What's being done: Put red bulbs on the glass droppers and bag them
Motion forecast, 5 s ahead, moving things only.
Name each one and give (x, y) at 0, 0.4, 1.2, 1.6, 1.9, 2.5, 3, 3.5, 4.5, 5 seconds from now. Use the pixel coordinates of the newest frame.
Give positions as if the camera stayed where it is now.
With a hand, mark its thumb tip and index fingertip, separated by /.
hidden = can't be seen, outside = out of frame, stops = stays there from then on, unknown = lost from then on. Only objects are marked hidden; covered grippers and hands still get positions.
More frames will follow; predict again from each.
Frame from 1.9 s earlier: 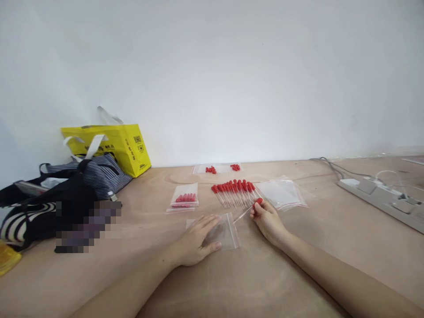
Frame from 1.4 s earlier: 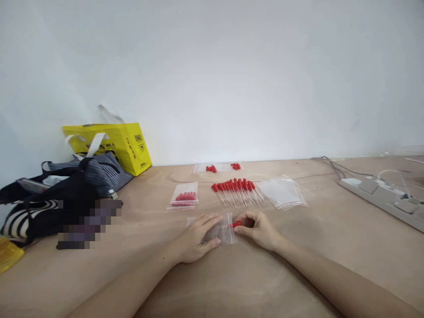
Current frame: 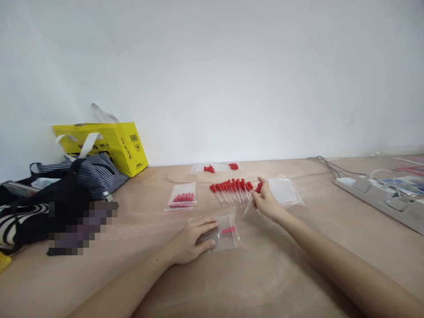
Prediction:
glass dropper with red bulb: (252, 200) (250, 208) (221, 230) (214, 227) (214, 230) (217, 228) stops
glass dropper with red bulb: hidden hidden hidden hidden hidden (254, 192) (254, 193) (254, 208) (223, 235) (220, 234)
right hand: (251, 191)/(256, 179) (251, 201)/(257, 195) (228, 240)/(224, 238) (224, 223)/(223, 224) (228, 232)/(221, 224) (252, 208)/(248, 208) (252, 191)/(253, 188) (255, 198)/(262, 188) (235, 234)/(238, 233) (254, 197)/(252, 197)

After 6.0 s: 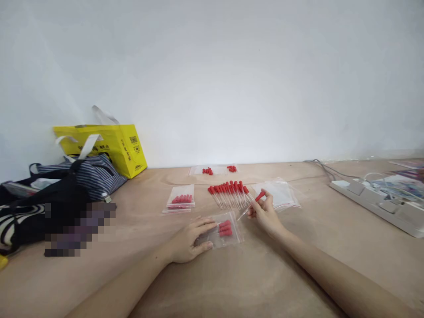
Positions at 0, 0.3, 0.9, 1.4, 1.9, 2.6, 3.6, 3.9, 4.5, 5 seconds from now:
glass dropper with red bulb: (252, 206) (254, 204) (243, 212) (225, 219) (216, 225) (215, 226) hidden hidden hidden hidden
glass dropper with red bulb: hidden hidden hidden hidden (250, 196) (252, 194) (240, 222) (236, 223) (223, 231) (218, 231)
right hand: (251, 202)/(260, 191) (252, 199)/(262, 194) (246, 203)/(253, 205) (231, 218)/(234, 215) (231, 215)/(233, 219) (250, 193)/(249, 186) (244, 215)/(249, 215) (243, 215)/(248, 215) (235, 230)/(231, 233) (232, 228)/(229, 227)

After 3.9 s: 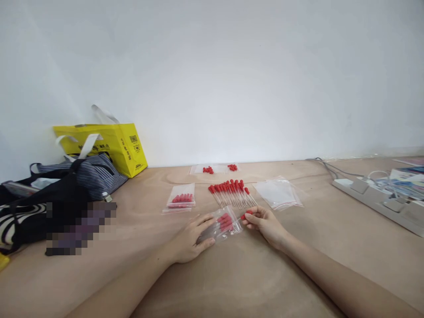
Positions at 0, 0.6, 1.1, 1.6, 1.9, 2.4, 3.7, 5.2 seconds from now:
clear zip bag: (219, 226) (216, 226) (214, 224) (214, 226) (215, 226) (215, 228) (206, 215) (205, 212)
glass dropper with red bulb: (237, 222) (224, 230) (218, 230) (217, 234) hidden hidden hidden hidden
left hand: (213, 241)/(219, 220) (212, 240)/(218, 219) (211, 242)/(218, 219) (213, 242)/(218, 217) (212, 242)/(218, 217) (212, 247)/(219, 219) (195, 229)/(199, 231) (190, 225)/(193, 227)
right hand: (243, 214)/(249, 214) (236, 229)/(231, 232) (232, 227)/(230, 226) (231, 233)/(232, 231) (227, 230)/(222, 221) unknown

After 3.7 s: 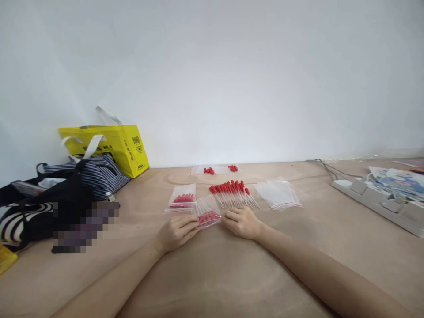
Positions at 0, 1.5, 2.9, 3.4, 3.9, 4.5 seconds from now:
clear zip bag: (207, 214) (206, 211) (184, 194) stops
clear zip bag: (277, 193) (277, 193) (273, 194) (214, 247) (216, 240) (216, 240)
left hand: (196, 228)/(200, 230) (191, 224)/(194, 225) (186, 199)/(189, 196) (208, 227)/(217, 217) (218, 252)/(224, 230) (221, 256)/(225, 231)
right hand: (224, 220)/(226, 223) (220, 218)/(221, 223) (279, 180)/(279, 183) (218, 228)/(221, 225) (251, 196)/(256, 195) (253, 203)/(256, 199)

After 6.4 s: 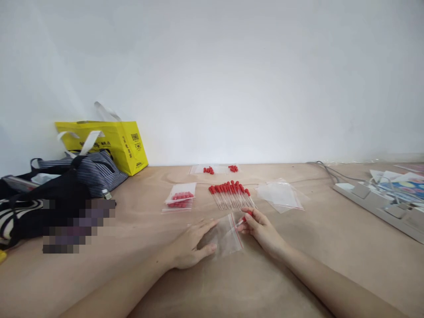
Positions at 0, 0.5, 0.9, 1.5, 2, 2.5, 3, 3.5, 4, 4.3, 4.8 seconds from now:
clear zip bag: (219, 237) (218, 234) (218, 235) (225, 229) stops
glass dropper with red bulb: (239, 223) (227, 233) stops
glass dropper with red bulb: hidden (251, 199) (251, 199) (251, 198) (255, 199) (257, 207) (232, 221) (222, 229) stops
glass dropper with red bulb: hidden hidden hidden hidden hidden hidden hidden (245, 196) (244, 193) (258, 187) (254, 210)
left hand: (215, 249)/(220, 223) (215, 254)/(220, 223) (209, 257)/(218, 233) (217, 251)/(224, 229) (217, 248)/(224, 230) (215, 246)/(223, 230) (215, 245)/(223, 222) (215, 246)/(222, 226) stops
right hand: (245, 212)/(244, 211) (239, 234)/(241, 227) (232, 227)/(233, 228) (251, 199)/(251, 198) (252, 192)/(255, 185) (260, 201)/(265, 194) (238, 218)/(242, 217) (246, 198)/(246, 198) (237, 182)/(238, 183) (256, 175)/(257, 174) (265, 196)/(265, 197)

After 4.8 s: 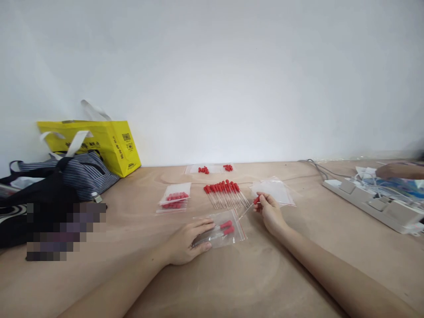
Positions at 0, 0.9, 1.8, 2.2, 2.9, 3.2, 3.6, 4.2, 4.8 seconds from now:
glass dropper with red bulb: (248, 208) (222, 228) (216, 226) (217, 227) (217, 227) (217, 227) (217, 227) (217, 225) (219, 229)
glass dropper with red bulb: hidden hidden hidden (238, 193) (235, 190) (251, 210) (244, 218) (234, 226) (221, 243)
right hand: (258, 194)/(258, 196) (232, 225)/(233, 226) (228, 227)/(232, 230) (237, 201)/(237, 204) (230, 176)/(232, 178) (258, 188)/(259, 193) (252, 200)/(255, 207) (239, 229)/(235, 225) (239, 249)/(239, 237)

